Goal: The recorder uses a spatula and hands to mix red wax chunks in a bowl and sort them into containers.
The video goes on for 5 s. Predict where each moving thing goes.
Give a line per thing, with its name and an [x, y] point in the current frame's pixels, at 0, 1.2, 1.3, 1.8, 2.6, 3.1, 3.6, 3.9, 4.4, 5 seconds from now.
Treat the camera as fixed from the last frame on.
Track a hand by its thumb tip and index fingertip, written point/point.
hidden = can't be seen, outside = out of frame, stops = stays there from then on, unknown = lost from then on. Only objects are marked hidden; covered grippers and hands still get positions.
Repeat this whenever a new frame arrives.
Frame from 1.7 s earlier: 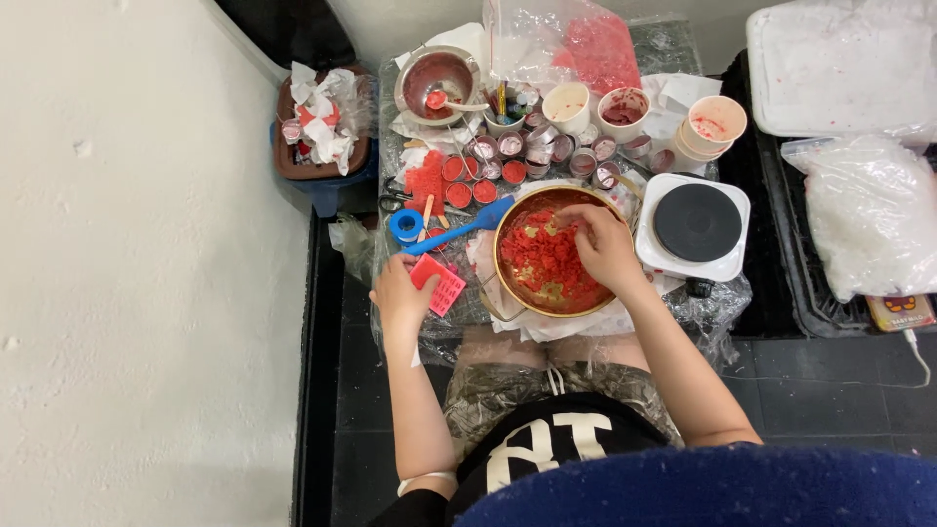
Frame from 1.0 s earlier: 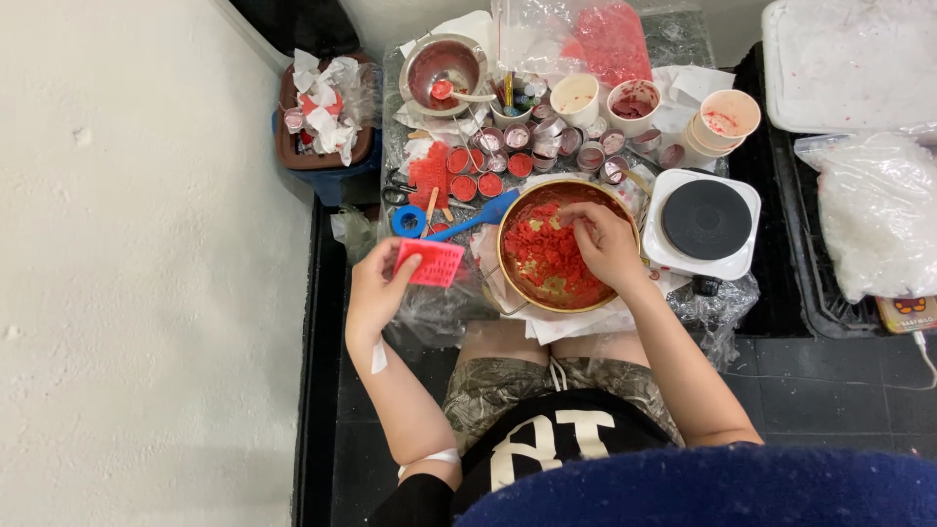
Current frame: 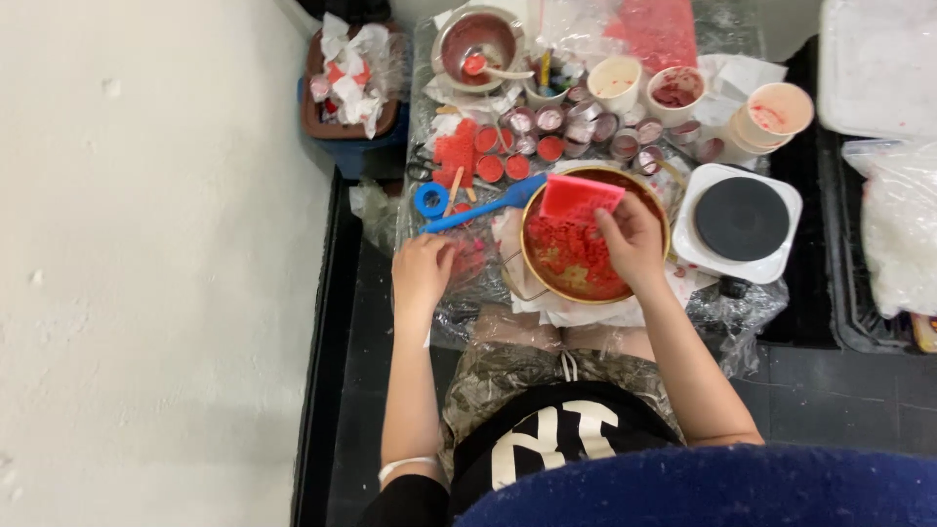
pink silicone mold: [581, 201] [562, 215] [564, 215] [561, 216] [562, 217] [559, 218] stops
left hand: [453, 248]/[451, 242] [456, 257]/[458, 250] [458, 261]/[461, 246] [459, 261]/[461, 245] [458, 258]/[457, 248] [466, 256]/[475, 248] stops
right hand: [596, 213]/[594, 198] [581, 224]/[581, 211] [582, 223]/[582, 213] [581, 224]/[580, 212] stops

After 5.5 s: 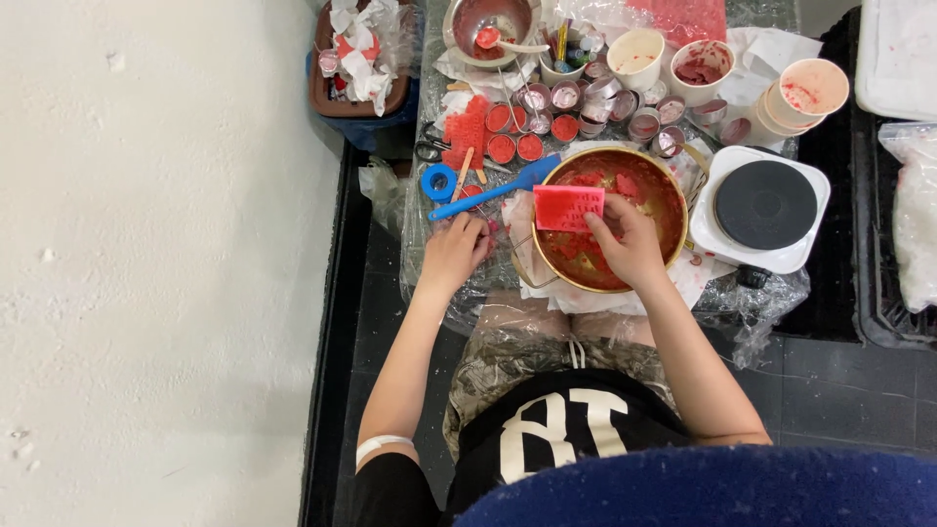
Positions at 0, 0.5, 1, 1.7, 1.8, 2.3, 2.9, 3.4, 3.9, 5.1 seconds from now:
pink silicone mold: [568, 208] [531, 159] stops
thin metal scraping tool: hidden hidden [481, 226] [500, 212] [501, 212] [491, 226] [493, 228] [493, 228] [498, 225] [494, 233]
left hand: [485, 240]/[482, 232] [478, 248]/[477, 238] [482, 248]/[482, 239] [467, 235]/[465, 222] [469, 239]/[467, 226] [477, 245]/[476, 232] [478, 246]/[479, 232] [482, 249]/[481, 237] [477, 250]/[473, 246] [475, 255]/[472, 239]
right hand: [589, 216]/[587, 199] [543, 153]/[550, 117] [492, 231]/[505, 216] [507, 199]/[513, 197] [506, 200]/[515, 197] [507, 210]/[508, 204] [508, 211]/[508, 203] [507, 211]/[508, 208] [507, 204]/[508, 204] [498, 225]/[507, 216]

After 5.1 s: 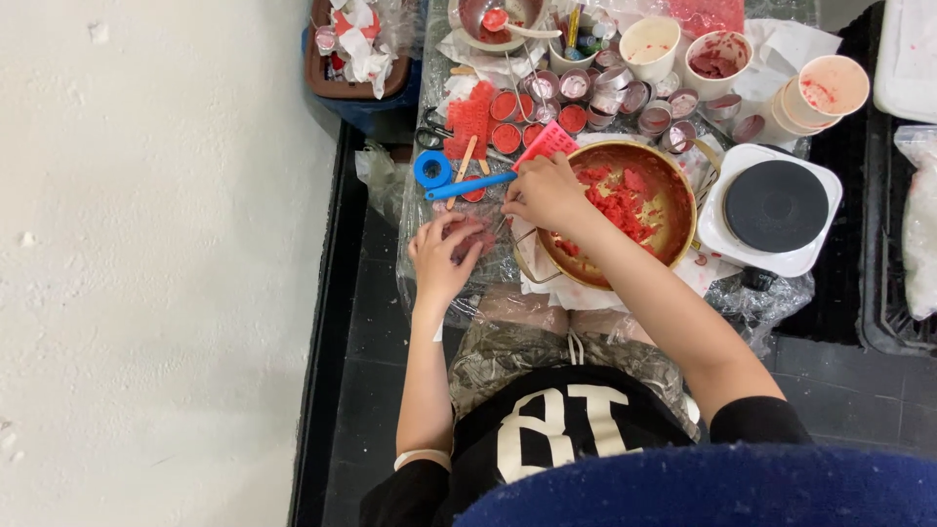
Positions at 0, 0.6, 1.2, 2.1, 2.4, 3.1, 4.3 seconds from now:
left hand: [481, 247]/[479, 230] [483, 249]/[483, 233] [486, 244]/[483, 241] [583, 205]/[591, 194] [476, 225]/[480, 215] [484, 258]/[477, 240] [482, 258]/[480, 240]

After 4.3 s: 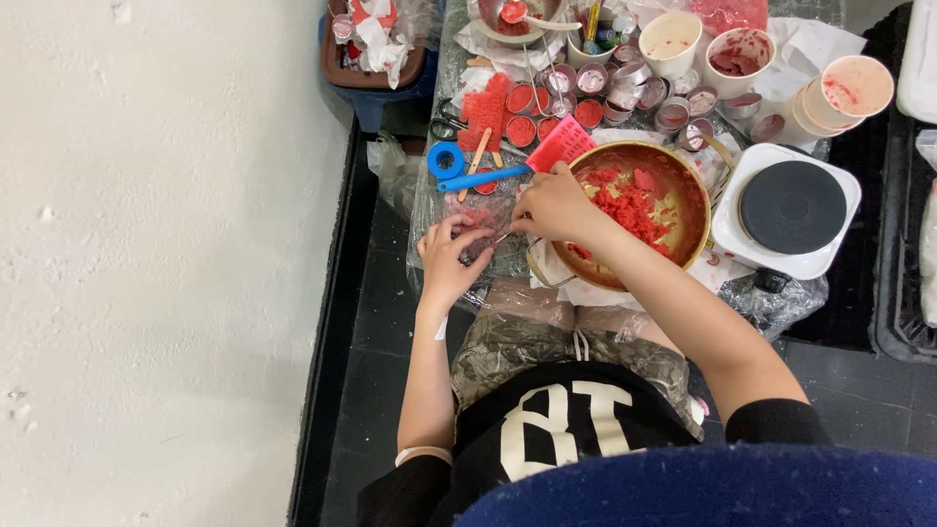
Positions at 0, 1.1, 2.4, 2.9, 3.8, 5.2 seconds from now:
left hand: [491, 255]/[489, 237] [491, 247]/[488, 241] [553, 182]/[562, 171] [482, 240]/[480, 234] [493, 249]/[489, 237] [497, 250]/[491, 238]
right hand: [515, 231]/[521, 222] [516, 234]/[526, 225] [525, 206]/[513, 190] [526, 220]/[527, 220] [517, 224]/[517, 225] [514, 229]/[513, 227]

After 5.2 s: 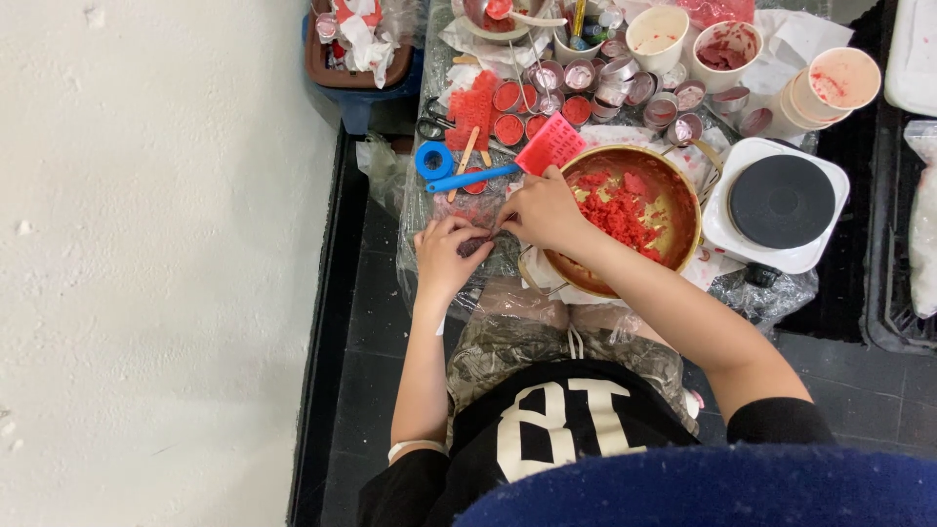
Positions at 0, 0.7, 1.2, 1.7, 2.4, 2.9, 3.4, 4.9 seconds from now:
thin metal scraping tool: [493, 233] hidden hidden [478, 216] [472, 216] [470, 217] [467, 213] [464, 209]
left hand: [491, 248]/[485, 236] [575, 191]/[559, 184] [523, 196]/[520, 182] [464, 238]/[451, 214] [462, 234]/[449, 213] [463, 235]/[451, 214] [463, 234]/[451, 215] [455, 227]/[446, 217]
right hand: [508, 226]/[507, 224] [511, 221]/[508, 206] [519, 214]/[521, 207] [492, 213]/[489, 211] [481, 216]/[481, 210] stops

